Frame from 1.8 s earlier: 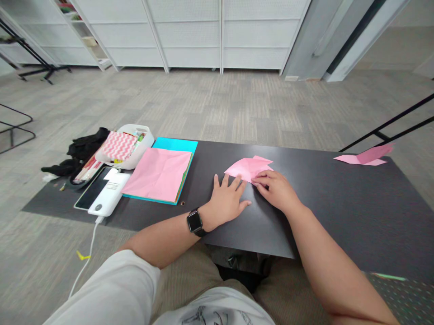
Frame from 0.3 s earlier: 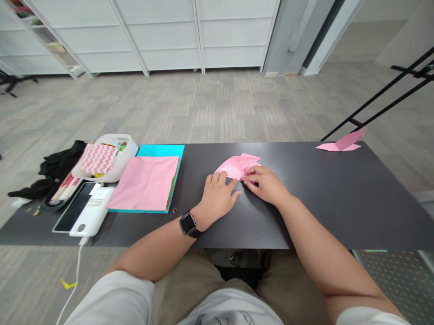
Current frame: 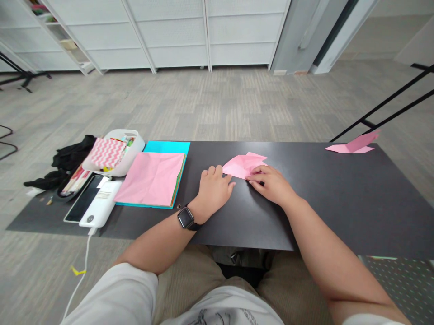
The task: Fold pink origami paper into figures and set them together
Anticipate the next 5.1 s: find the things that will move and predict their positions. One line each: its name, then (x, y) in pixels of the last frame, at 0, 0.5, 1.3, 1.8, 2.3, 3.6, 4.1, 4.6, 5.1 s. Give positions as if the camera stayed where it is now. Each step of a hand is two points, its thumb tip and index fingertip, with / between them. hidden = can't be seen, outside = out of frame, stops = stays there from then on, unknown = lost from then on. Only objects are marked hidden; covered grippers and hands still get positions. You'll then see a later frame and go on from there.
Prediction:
partly folded pink origami paper: (245, 166) (244, 166) (243, 166) (243, 166) (242, 162) (242, 179) (243, 182) (241, 181) (238, 178)
left hand: (234, 184)/(229, 180) (223, 173)/(217, 175) (218, 169)/(214, 167) (216, 169)/(214, 166) (237, 182)/(243, 178) (234, 183)/(241, 183) (237, 183)/(244, 183) (241, 188)/(243, 181) (240, 184)/(242, 176)

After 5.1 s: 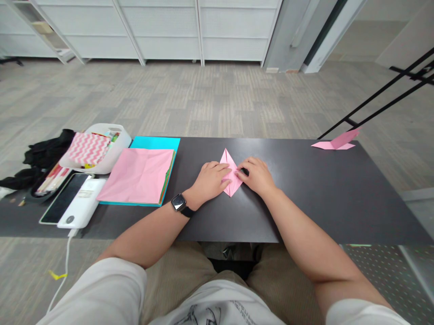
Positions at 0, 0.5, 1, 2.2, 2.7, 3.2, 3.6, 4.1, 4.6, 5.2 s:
partly folded pink origami paper: (229, 174) (230, 174) (232, 182) (232, 190) (232, 191) (232, 190) (234, 184) (233, 184) (231, 181) (229, 176)
left hand: (230, 180)/(232, 172) (228, 180)/(232, 172) (233, 185)/(234, 183) (234, 193)/(239, 192) (234, 192)/(239, 191) (234, 193)/(239, 191) (234, 186)/(238, 184) (229, 182)/(234, 182) (227, 182)/(232, 178) (232, 190)/(236, 183)
right hand: (237, 173)/(237, 171) (234, 188)/(232, 171) (247, 168)/(245, 164) (247, 166)/(248, 166) (247, 164)/(250, 164) (248, 162)/(251, 165) (245, 167)/(246, 163) (240, 179)/(238, 171) (245, 176)/(239, 167) (240, 178)/(237, 178)

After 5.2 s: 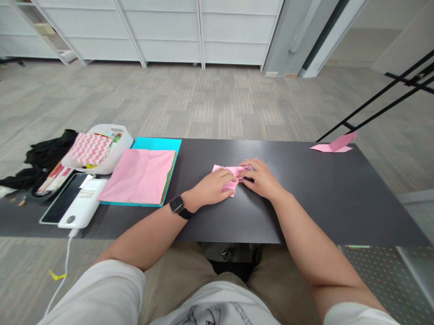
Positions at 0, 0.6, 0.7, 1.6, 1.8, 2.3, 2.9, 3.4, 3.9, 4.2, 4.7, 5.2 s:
left hand: (233, 191)/(237, 184) (229, 179)/(227, 181) (225, 175)/(226, 178) (230, 172)/(225, 169) (226, 177)/(225, 165) (232, 187)/(236, 178) (224, 178)/(228, 177) (226, 180)/(232, 179) (230, 185)/(235, 179) (230, 186)/(236, 181) (229, 187)/(236, 181) (231, 197)/(237, 181)
right hand: (241, 179)/(238, 179) (241, 176)/(238, 177) (255, 166)/(251, 160) (245, 171)/(243, 164) (244, 175)/(241, 162) (244, 177)/(238, 175) (248, 177)/(236, 171) (248, 174)/(239, 167) (249, 176)/(239, 171) (245, 174)/(238, 176) stops

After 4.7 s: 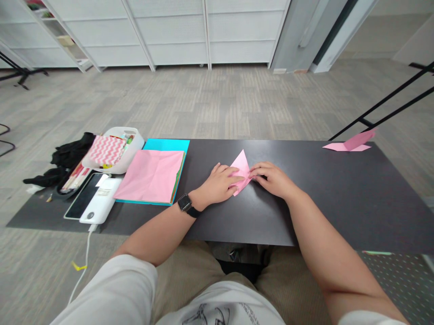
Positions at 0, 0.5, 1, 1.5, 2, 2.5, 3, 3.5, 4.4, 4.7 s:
left hand: (237, 187)/(244, 181) (238, 197)/(245, 182) (238, 186)/(242, 182) (240, 186)/(243, 184) (240, 185)/(246, 177) (239, 183)/(244, 176) (238, 179)/(243, 173) (242, 191)/(245, 176) (243, 194)/(244, 177) (242, 195)/(244, 176)
right hand: (253, 176)/(248, 179) (253, 174)/(249, 177) (249, 173)/(246, 172) (246, 172)/(244, 169) (247, 170)/(246, 164) (249, 170)/(248, 161) (242, 180)/(242, 164) (247, 175)/(248, 158) (249, 169)/(254, 159) (249, 171)/(251, 160)

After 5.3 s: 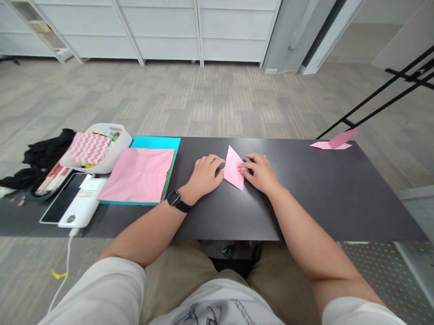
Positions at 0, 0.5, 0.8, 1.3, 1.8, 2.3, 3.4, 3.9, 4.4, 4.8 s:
left hand: (222, 171)/(225, 164) (220, 173)/(231, 169) (225, 175)/(232, 173) (227, 176)/(229, 177) (226, 174)/(227, 173) (228, 176)/(228, 170) (229, 184)/(233, 177) (222, 181)/(231, 178) stops
right hand: (242, 171)/(238, 168) (246, 168)/(241, 166) (245, 170)/(239, 169) (242, 175)/(237, 173) (238, 181)/(232, 179) (237, 181)/(234, 178) (240, 177)/(234, 172) stops

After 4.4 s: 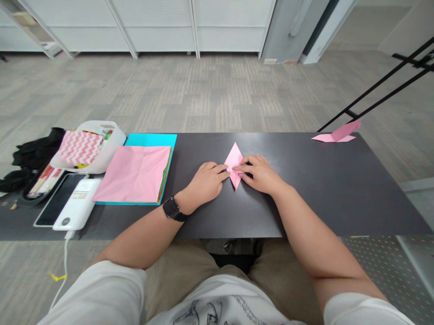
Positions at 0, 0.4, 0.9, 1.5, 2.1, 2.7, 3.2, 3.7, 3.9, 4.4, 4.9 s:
left hand: (220, 181)/(231, 177) (220, 180)/(231, 176) (225, 186)/(235, 186) (228, 190)/(237, 192) (228, 194)/(236, 194) (230, 196)/(235, 199) (229, 189)/(233, 190) (234, 187)/(236, 187) (238, 188)/(237, 189) (240, 191)/(239, 192) (237, 187)/(237, 187)

